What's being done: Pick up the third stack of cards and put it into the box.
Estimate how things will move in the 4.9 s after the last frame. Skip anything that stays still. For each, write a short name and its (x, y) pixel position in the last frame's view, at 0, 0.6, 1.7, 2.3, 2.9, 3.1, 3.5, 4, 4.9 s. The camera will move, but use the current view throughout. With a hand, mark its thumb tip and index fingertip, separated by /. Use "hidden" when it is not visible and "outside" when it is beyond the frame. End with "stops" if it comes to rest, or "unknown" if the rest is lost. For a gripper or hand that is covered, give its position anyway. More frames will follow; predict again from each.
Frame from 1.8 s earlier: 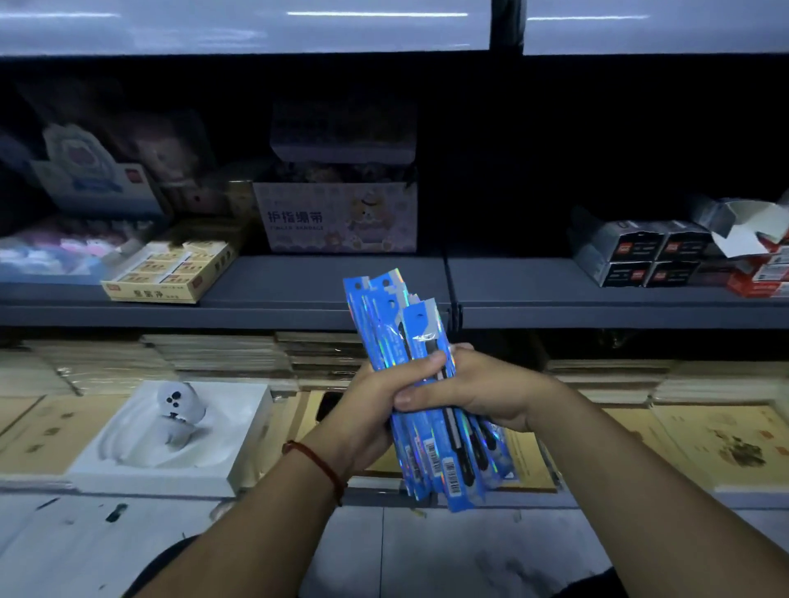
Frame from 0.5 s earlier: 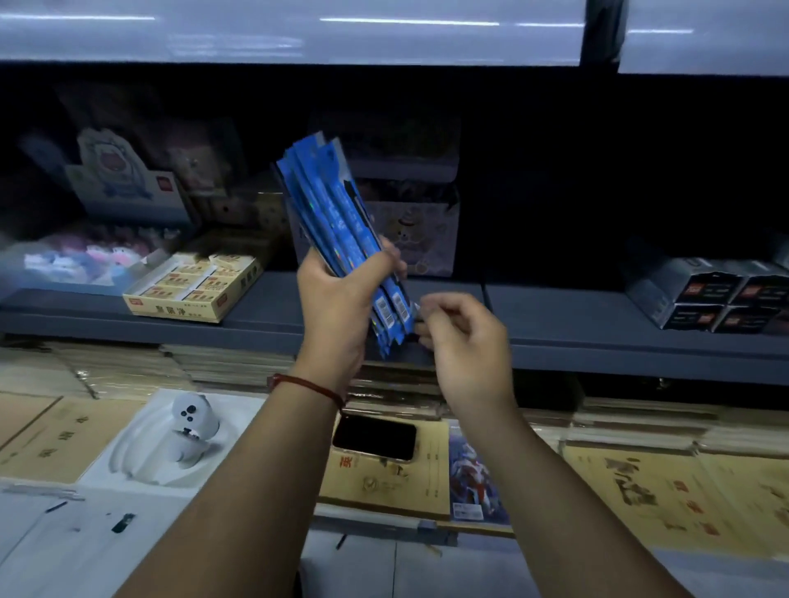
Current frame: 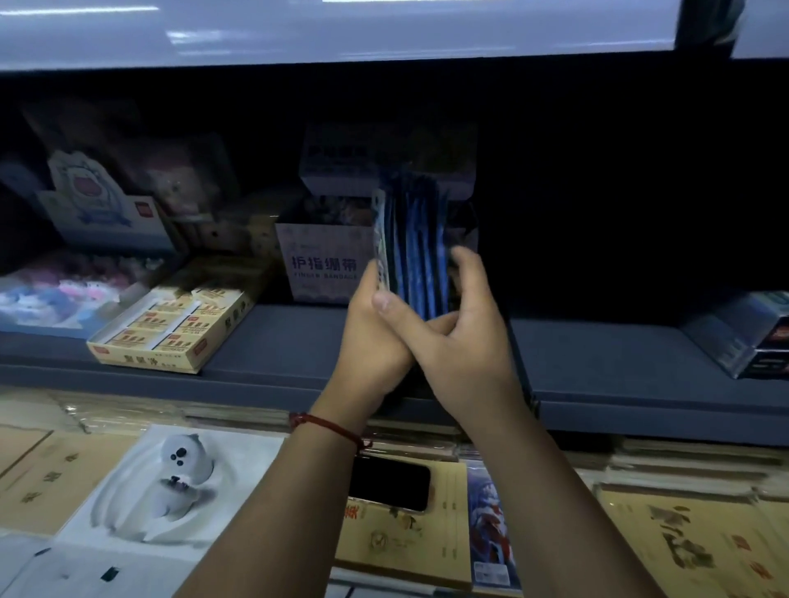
bundle of blue holographic card packets: (413, 271) (405, 270) (464, 270) (437, 269) (475, 273) (484, 272) (469, 270) (467, 280) (473, 277)
left hand: (444, 288)/(426, 261) (455, 282)/(431, 292) (473, 302)/(443, 256) (443, 288)/(426, 293) (483, 314)/(439, 277) (481, 325)/(439, 261) (481, 307)/(462, 268) (464, 358)/(461, 284) (479, 340)/(461, 276)
right hand: (377, 294)/(416, 248) (380, 282)/(389, 278) (436, 280)/(434, 275) (425, 269)/(417, 272) (429, 271)/(450, 268) (439, 266)/(459, 265) (454, 254)/(450, 258) (405, 292)/(434, 255) (421, 272)/(437, 254)

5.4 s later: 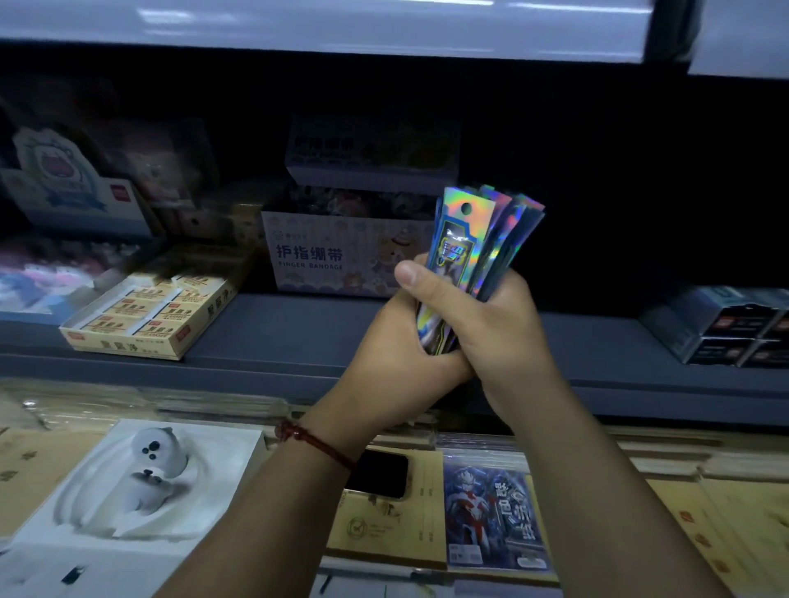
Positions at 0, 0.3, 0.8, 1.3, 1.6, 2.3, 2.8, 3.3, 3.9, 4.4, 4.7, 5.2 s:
bundle of blue holographic card packets: (469, 271) (506, 311) (614, 345) outside outside outside (753, 341) (689, 325) (498, 433) (374, 488) (374, 473) (411, 461)
narrow dark printed box with white flap: hidden outside outside outside outside outside outside outside (640, 527) (454, 541) (444, 526) (445, 548)
left hand: (467, 340)/(465, 280) (510, 375)/(464, 322) (581, 394)/(566, 355) outside outside outside (739, 387)/(737, 359) (737, 357)/(711, 316) (611, 487)/(582, 409) (443, 544)/(427, 483) (434, 509)/(418, 465) (457, 510)/(437, 458)
right hand: (404, 272)/(421, 255) (454, 305)/(475, 293) (587, 341)/(568, 333) outside/(776, 333) outside outside outside outside (695, 385)/(715, 409) (487, 422)/(498, 411) (474, 445)/(493, 414) (480, 451)/(483, 490)

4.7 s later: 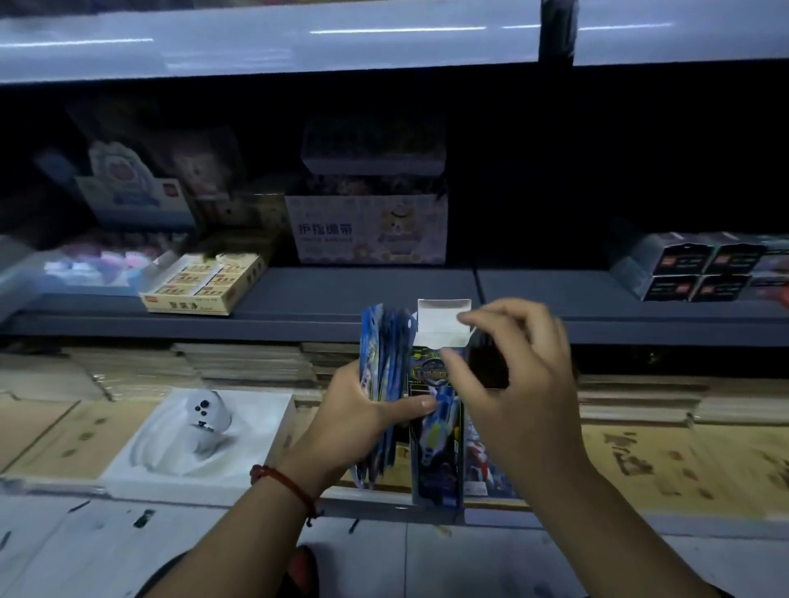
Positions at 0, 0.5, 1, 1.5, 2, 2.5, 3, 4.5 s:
bundle of blue holographic card packets: (382, 382) (411, 376) (392, 375) (379, 372) (376, 379) (383, 376) (389, 381) (380, 375)
narrow dark printed box with white flap: (438, 419) (440, 437) (422, 430) (401, 427) (403, 416) (410, 410) (422, 409) (399, 430)
holographic card packet: hidden hidden (465, 338) (471, 353) (496, 347) (470, 366) hidden hidden
left hand: (428, 404)/(417, 377) (448, 409)/(432, 373) (427, 409)/(409, 374) (408, 409)/(384, 371) (401, 419)/(376, 379) (409, 418)/(384, 375) (416, 421)/(393, 379) (408, 414)/(381, 376)
right hand: (452, 346)/(466, 324) (458, 355)/(462, 382) (500, 317)/(497, 338) (500, 316)/(490, 326) (559, 299)/(543, 305) (508, 322)/(507, 326) (461, 350)/(494, 337) (519, 320)/(514, 343)

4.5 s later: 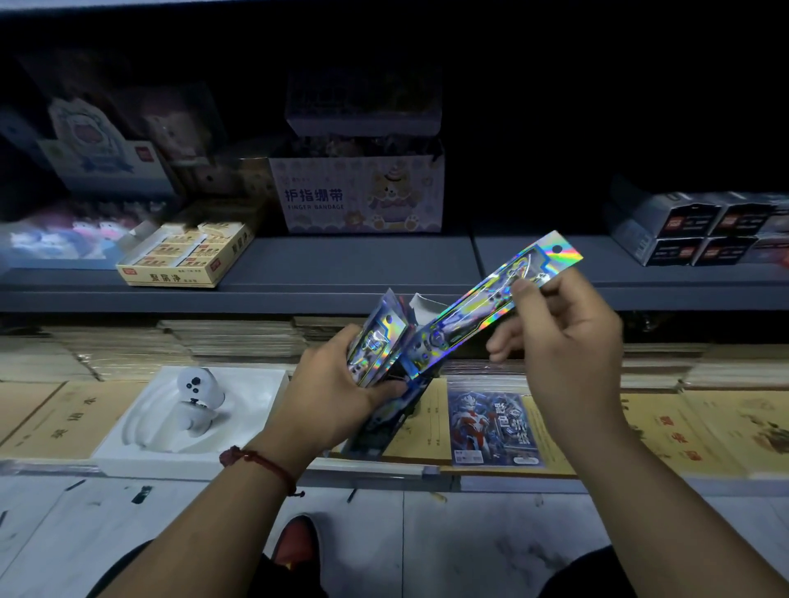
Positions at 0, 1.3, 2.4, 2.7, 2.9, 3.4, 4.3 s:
bundle of blue holographic card packets: (376, 346) (389, 348) (393, 349) (399, 357) (396, 351) (376, 346) (375, 346)
narrow dark printed box with white flap: (397, 401) (413, 388) (417, 381) (426, 381) (425, 377) (403, 392) (406, 381)
holographic card packet: hidden hidden (447, 323) (469, 326) (470, 320) (485, 305) (462, 330)
right hand: (522, 284)/(518, 308) (423, 341)/(430, 365) (447, 329)/(438, 338) (445, 328)/(454, 341) (436, 324)/(444, 341) (531, 276)/(525, 295) (481, 310)/(493, 315)

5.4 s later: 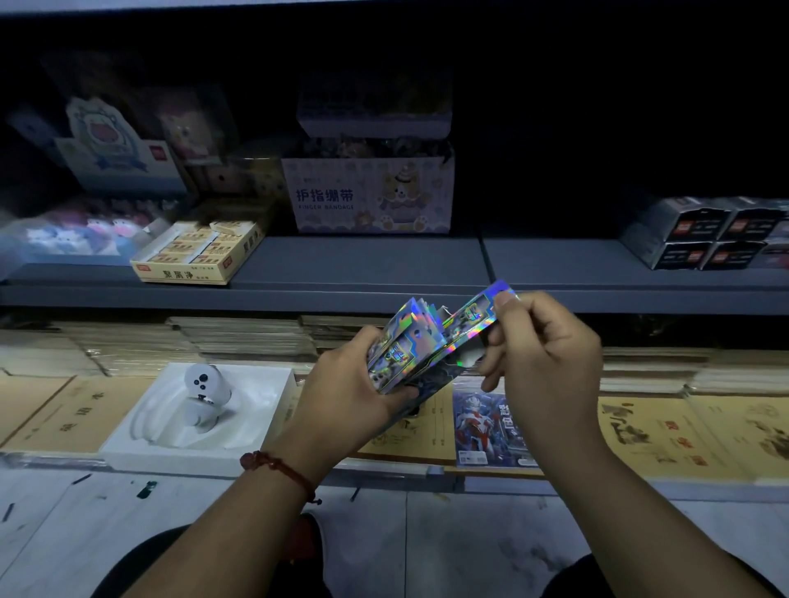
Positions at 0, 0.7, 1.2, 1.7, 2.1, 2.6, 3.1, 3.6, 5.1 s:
bundle of blue holographic card packets: (401, 349) (401, 352) (382, 342) (385, 345) (386, 347) (347, 342) (386, 353) (391, 345) (383, 335)
narrow dark printed box with white flap: (434, 376) (441, 372) (417, 372) (421, 373) (425, 376) (444, 363) (431, 380) (426, 369) (427, 310)
holographic card packet: (466, 323) (503, 307) (537, 292) hidden hidden hidden hidden hidden hidden
left hand: (417, 391)/(391, 354) (416, 392)/(386, 358) (405, 386)/(382, 344) (413, 389)/(389, 338) (411, 393)/(395, 347) (386, 350)/(373, 345) (426, 393)/(407, 356) (420, 381)/(404, 353) (418, 380)/(384, 359)
right hand: (503, 296)/(497, 341) (524, 287)/(521, 309) (565, 272)/(555, 288) (456, 322)/(480, 315) (450, 347)/(462, 356) (493, 333)/(487, 341) (469, 345)/(467, 358) (444, 321)/(464, 332) (542, 280)/(545, 302)

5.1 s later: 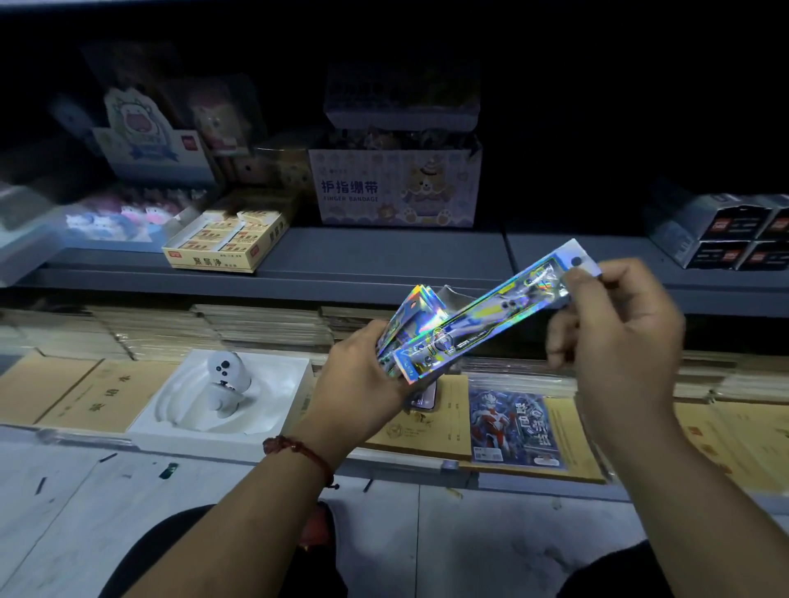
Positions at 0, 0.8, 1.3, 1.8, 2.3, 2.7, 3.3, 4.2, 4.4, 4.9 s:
bundle of blue holographic card packets: (407, 327) (396, 331) (401, 336) (405, 338) (415, 345) (430, 359) (423, 352) (422, 360) stops
narrow dark printed box with white flap: (451, 303) (431, 351) (439, 356) (444, 355) (454, 362) (469, 372) (457, 367) (447, 387) stops
holographic card packet: (493, 312) (541, 300) (541, 291) (535, 298) hidden hidden hidden hidden hidden hidden
left hand: (441, 372)/(407, 351) (425, 371)/(404, 343) (424, 371)/(404, 344) (427, 373)/(401, 344) (433, 381)/(413, 346) (448, 391)/(430, 356) (436, 387)/(417, 353) (447, 394)/(420, 376) (443, 393)/(419, 371) (444, 387)/(414, 367)
right hand: (572, 274)/(575, 297) (599, 284)/(601, 286) (605, 279)/(607, 287) (583, 283)/(591, 289) (475, 328)/(506, 322) (482, 363)/(510, 364) (486, 337)/(501, 331) (446, 359)/(466, 352) (438, 358)/(463, 359) (445, 349)/(466, 366)

